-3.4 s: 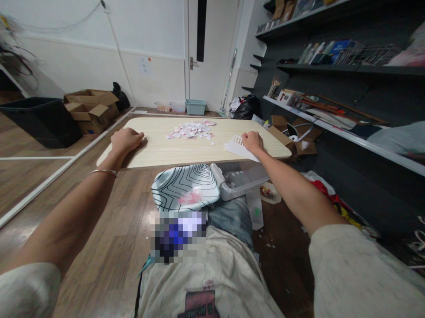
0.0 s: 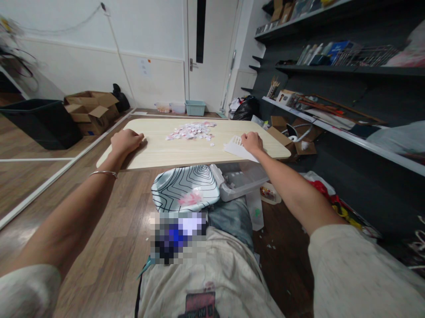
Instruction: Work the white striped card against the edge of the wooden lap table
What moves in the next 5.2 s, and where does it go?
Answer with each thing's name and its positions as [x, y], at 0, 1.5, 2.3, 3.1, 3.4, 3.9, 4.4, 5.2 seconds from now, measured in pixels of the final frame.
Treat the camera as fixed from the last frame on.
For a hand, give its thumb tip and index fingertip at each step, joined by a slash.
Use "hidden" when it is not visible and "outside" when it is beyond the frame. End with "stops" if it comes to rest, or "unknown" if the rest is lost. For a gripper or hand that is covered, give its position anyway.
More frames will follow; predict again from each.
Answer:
white striped card: [238, 148] [239, 149] [239, 148] [239, 149] [240, 146] [243, 146] [248, 149] [242, 147]
right hand: [243, 134]/[243, 139] [243, 134]/[243, 139] [243, 134]/[243, 139] [244, 134]/[244, 138] [248, 132]/[247, 137] [253, 133]/[252, 137] [256, 135]/[256, 140] [244, 126]/[244, 133]

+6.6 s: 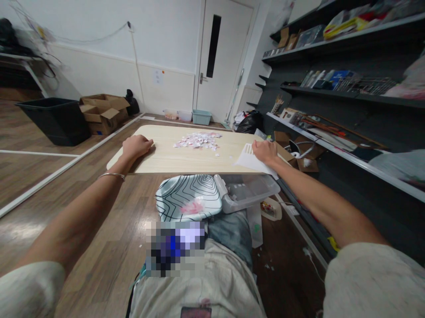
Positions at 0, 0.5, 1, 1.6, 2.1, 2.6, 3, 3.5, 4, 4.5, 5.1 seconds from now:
white striped card: [252, 159] [250, 159] [251, 161] [248, 166] [250, 161] [244, 165] [247, 159] [241, 162] [247, 158] [241, 160] [246, 156]
right hand: [254, 141]/[256, 146] [254, 142]/[256, 147] [252, 146]/[253, 151] [248, 150]/[249, 156] [255, 150]/[257, 153] [241, 150]/[242, 156] [254, 147]/[254, 152] [243, 148]/[244, 153] [256, 147]/[255, 151] [242, 145]/[243, 149] [254, 140]/[253, 146]

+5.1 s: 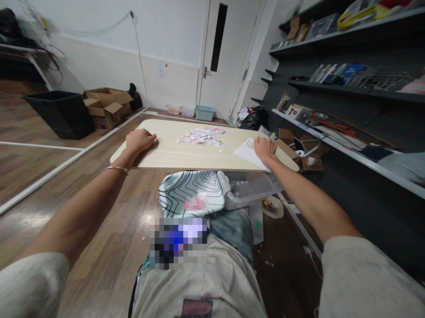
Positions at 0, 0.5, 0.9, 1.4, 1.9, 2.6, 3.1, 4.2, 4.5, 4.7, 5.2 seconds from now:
white striped card: [250, 154] [245, 158] [253, 161] [250, 155] [239, 162] [225, 166] [244, 164] stops
left hand: [158, 138]/[152, 143] [157, 137]/[152, 142] [159, 138]/[153, 142] [155, 137]/[152, 144] [158, 138]/[153, 142] [155, 134]/[149, 146] [141, 125]/[141, 141] [184, 235]/[173, 232] [188, 226]/[183, 227] [178, 234]/[171, 239] unknown
right hand: [259, 137]/[258, 143] [242, 142]/[244, 149] [252, 148]/[252, 154] [258, 145]/[257, 147] [248, 150]/[246, 153] [228, 150]/[227, 155] [249, 149]/[248, 154] stops

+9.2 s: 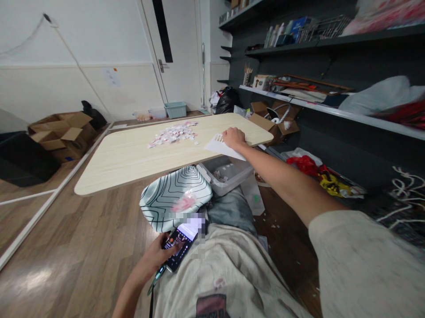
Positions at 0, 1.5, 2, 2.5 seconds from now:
left hand: [184, 240]/[175, 240] [164, 241]/[172, 239] [163, 234]/[166, 235] unknown

